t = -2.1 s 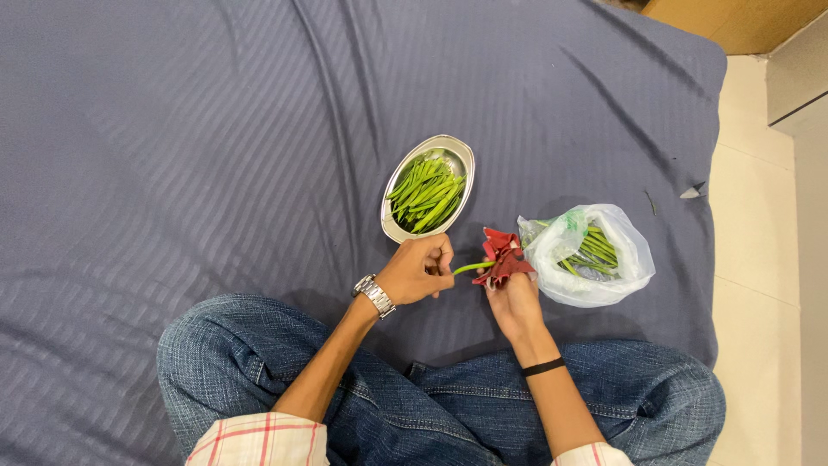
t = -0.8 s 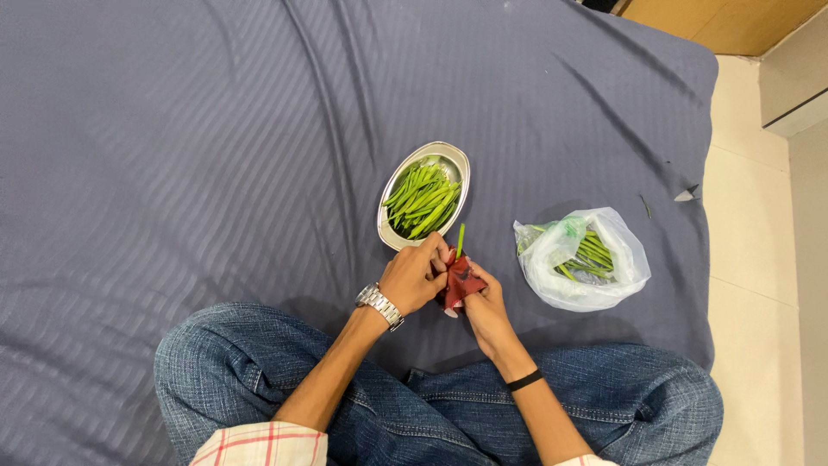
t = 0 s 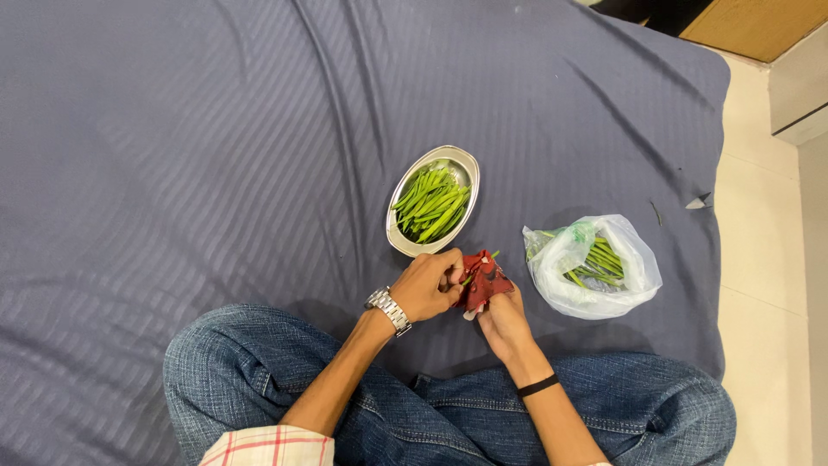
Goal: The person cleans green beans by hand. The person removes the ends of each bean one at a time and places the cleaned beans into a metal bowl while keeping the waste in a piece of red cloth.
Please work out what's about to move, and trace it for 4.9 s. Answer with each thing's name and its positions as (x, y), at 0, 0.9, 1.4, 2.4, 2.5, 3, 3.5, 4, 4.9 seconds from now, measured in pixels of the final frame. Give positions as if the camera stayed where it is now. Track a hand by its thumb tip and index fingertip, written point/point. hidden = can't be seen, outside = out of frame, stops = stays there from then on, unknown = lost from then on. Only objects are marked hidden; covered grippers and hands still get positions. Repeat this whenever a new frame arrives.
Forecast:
red cloth: (484, 282) (507, 269) (492, 273) (460, 268) (457, 268) (472, 285) (471, 284) (486, 274) (479, 281)
green bean: (481, 267) (465, 255) (446, 230) hidden hidden hidden hidden hidden hidden
green bean: hidden hidden hidden hidden hidden hidden hidden (498, 220) (474, 260)
left hand: (459, 287)/(448, 280) (458, 280)/(453, 274) (443, 245)/(443, 230) (522, 230)/(524, 219) (559, 248)/(570, 234) (578, 291)/(582, 287) (623, 268)/(615, 265) (491, 225)/(486, 218) (465, 269)/(460, 264)
right hand: (479, 279)/(469, 270) (511, 268)/(507, 259) (499, 275)/(492, 255) (484, 285)/(473, 267) (483, 287)/(473, 268) (483, 289)/(468, 265) (479, 277)/(468, 263) (503, 266)/(487, 255) (480, 269)/(466, 259)

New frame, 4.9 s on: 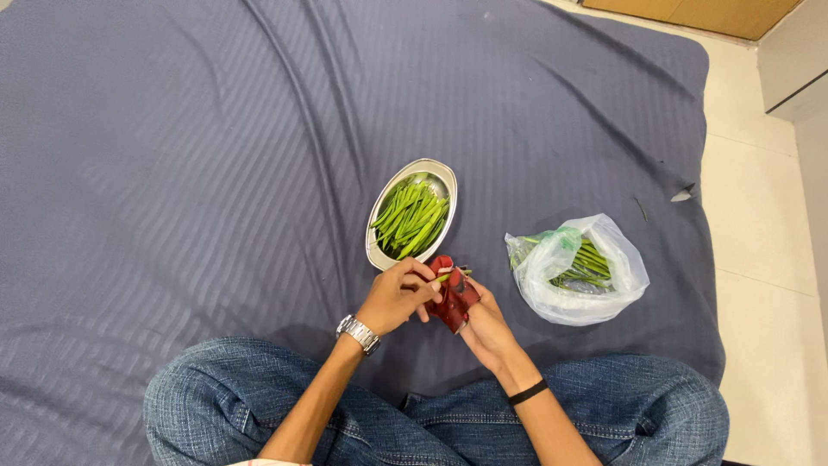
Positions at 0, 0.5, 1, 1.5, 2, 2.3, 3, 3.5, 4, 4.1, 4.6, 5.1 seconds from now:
red cloth: (452, 296) (452, 291) (450, 291) (445, 298) (452, 299) (452, 299) (453, 297) (456, 296) (461, 296) (464, 297) (468, 290) (477, 292)
green bean: (445, 276) (444, 278) (442, 279) (459, 267) (463, 275) (458, 267) (462, 265) (458, 269) (454, 277) (455, 278) stops
left hand: (435, 286)/(431, 281) (429, 292)/(431, 293) (428, 289)/(430, 292) (435, 285)/(433, 291) (435, 287)/(433, 288) (437, 282)/(436, 289) (439, 283)/(438, 290) (438, 288)/(437, 292) (440, 294)/(438, 301) stops
right hand: (451, 285)/(438, 275) (458, 296)/(442, 269) (455, 291)/(442, 269) (444, 295)/(432, 277) (451, 290)/(441, 281) (447, 284)/(441, 270) (448, 286)/(443, 270) (457, 286)/(451, 267) (465, 284)/(460, 265) (467, 282)/(463, 263) (474, 277)/(470, 263) (485, 276)/(474, 260)

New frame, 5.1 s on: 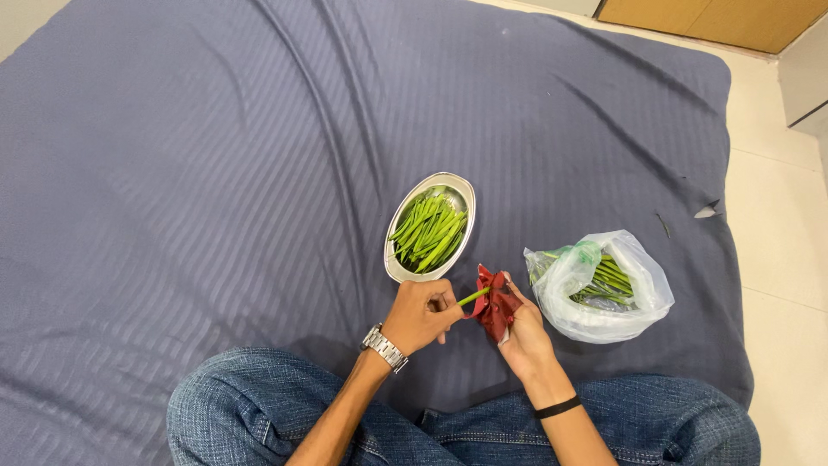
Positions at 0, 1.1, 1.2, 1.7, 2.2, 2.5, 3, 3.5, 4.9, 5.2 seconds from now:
red cloth: (495, 304) (473, 319) (471, 317) (471, 314) (470, 313) (474, 311) (475, 312) (483, 305) (497, 296) (484, 299)
green bean: (474, 296) (474, 275) (471, 275) (472, 272) (477, 272) (479, 272) (481, 276) (476, 286) (468, 289) (464, 292)
right hand: (504, 289)/(492, 272) (470, 305)/(470, 283) (468, 306)/(467, 281) (465, 304)/(470, 281) (470, 305)/(474, 282) (475, 313)/(477, 283) (476, 306)/(485, 282) (485, 294)/(491, 279) (508, 284)/(505, 271) (494, 285)/(485, 272)

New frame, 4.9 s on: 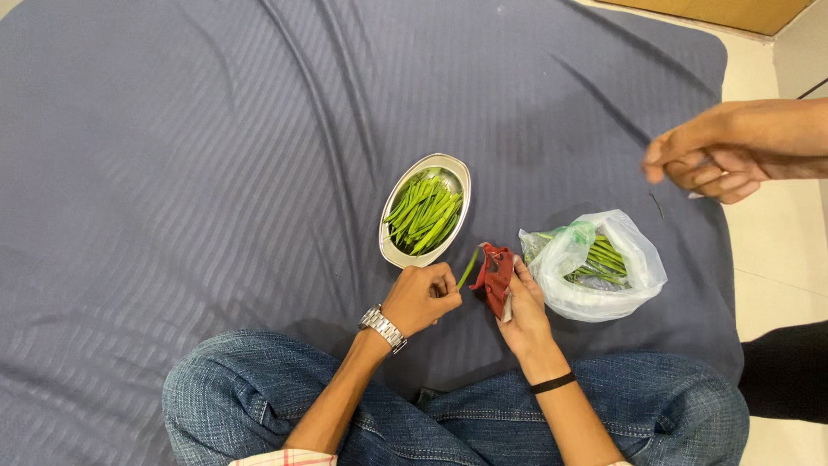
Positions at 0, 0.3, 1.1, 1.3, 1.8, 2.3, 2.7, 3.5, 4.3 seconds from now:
red cloth: (495, 278) (482, 281) (467, 303) (468, 296) (478, 292) (491, 282) (496, 273) (463, 278) (468, 279)
left hand: (458, 294)/(450, 296) (459, 290)/(451, 290) (455, 281)/(453, 281) (454, 284)/(451, 284) (458, 289)/(453, 288) (455, 291)/(451, 290) (454, 288)/(449, 286) (454, 290)/(443, 279) (452, 295)/(447, 287)
right hand: (506, 266)/(503, 254) (493, 267)/(484, 254) (465, 293)/(460, 270) (472, 297)/(469, 263) (478, 277)/(477, 258) (493, 274)/(492, 254) (517, 262)/(499, 255) (464, 288)/(455, 279) (465, 284)/(456, 274)

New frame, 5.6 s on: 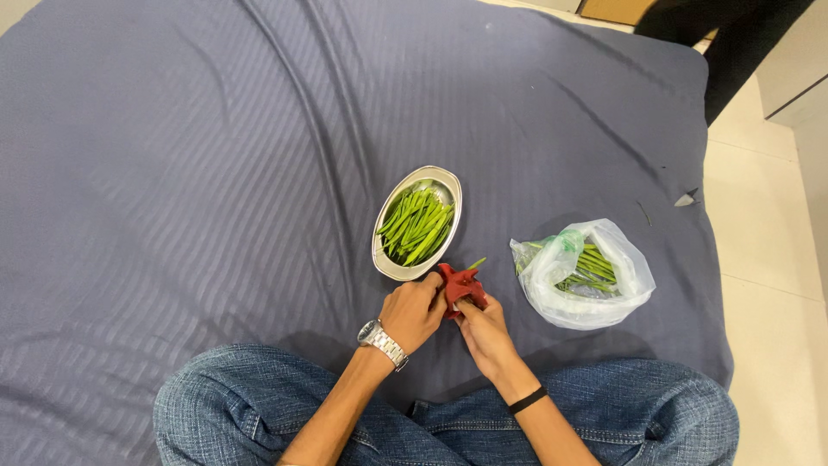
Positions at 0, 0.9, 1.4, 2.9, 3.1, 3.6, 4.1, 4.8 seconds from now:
red cloth: (462, 287) (477, 282) (503, 274) (449, 298) (441, 301) (440, 299) (454, 293) (456, 296)
green bean: (472, 268) (459, 291) (455, 271) (435, 272) (424, 266) (417, 266) (412, 261) (410, 237)
left hand: (444, 291)/(437, 288) (452, 299)/(441, 300) (445, 291)/(435, 292) (436, 277)/(434, 277) (426, 270)/(428, 272) (415, 260)/(416, 262) (398, 251)/(396, 249) (411, 237)/(409, 227)
right hand: (457, 297)/(448, 284) (477, 287)/(472, 273) (507, 276)/(502, 262) (449, 299)/(437, 291) (446, 302)/(434, 307) (451, 300)/(439, 302) (467, 293)/(452, 299) (464, 294)/(456, 308)

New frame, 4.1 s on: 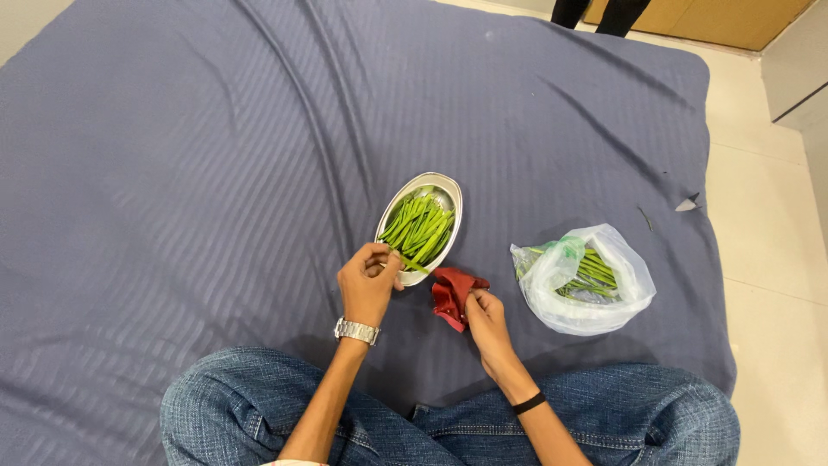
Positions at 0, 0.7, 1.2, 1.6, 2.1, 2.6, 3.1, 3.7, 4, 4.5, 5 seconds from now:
red cloth: (454, 295) (456, 298) (453, 305) (442, 304) (444, 303) (459, 320) (455, 294) (453, 300) (455, 298) (460, 295) (468, 290)
green bean: (411, 264) (409, 241) hidden hidden hidden hidden hidden hidden hidden hidden hidden
green bean: hidden hidden hidden hidden hidden hidden (460, 267) (459, 266) (456, 266) (468, 277) (467, 283)
left hand: (397, 254)/(396, 253) (410, 240)/(409, 230) (462, 239)/(469, 221) (603, 298)/(612, 287) (588, 291)/(584, 289) (519, 263)/(497, 272) (435, 288)/(440, 289) (439, 300)/(442, 302) (443, 302)/(438, 301) (451, 307)/(443, 312) (448, 311)/(441, 314)
right hand: (468, 295)/(452, 301) (464, 296)/(457, 310) (459, 302)/(454, 315) (450, 305)/(449, 313) (451, 303)/(448, 309) (467, 297)/(456, 292) (459, 295)/(446, 295) (453, 302)/(439, 297) (455, 296)/(442, 294) (463, 293)/(449, 288) (467, 292)/(456, 282)

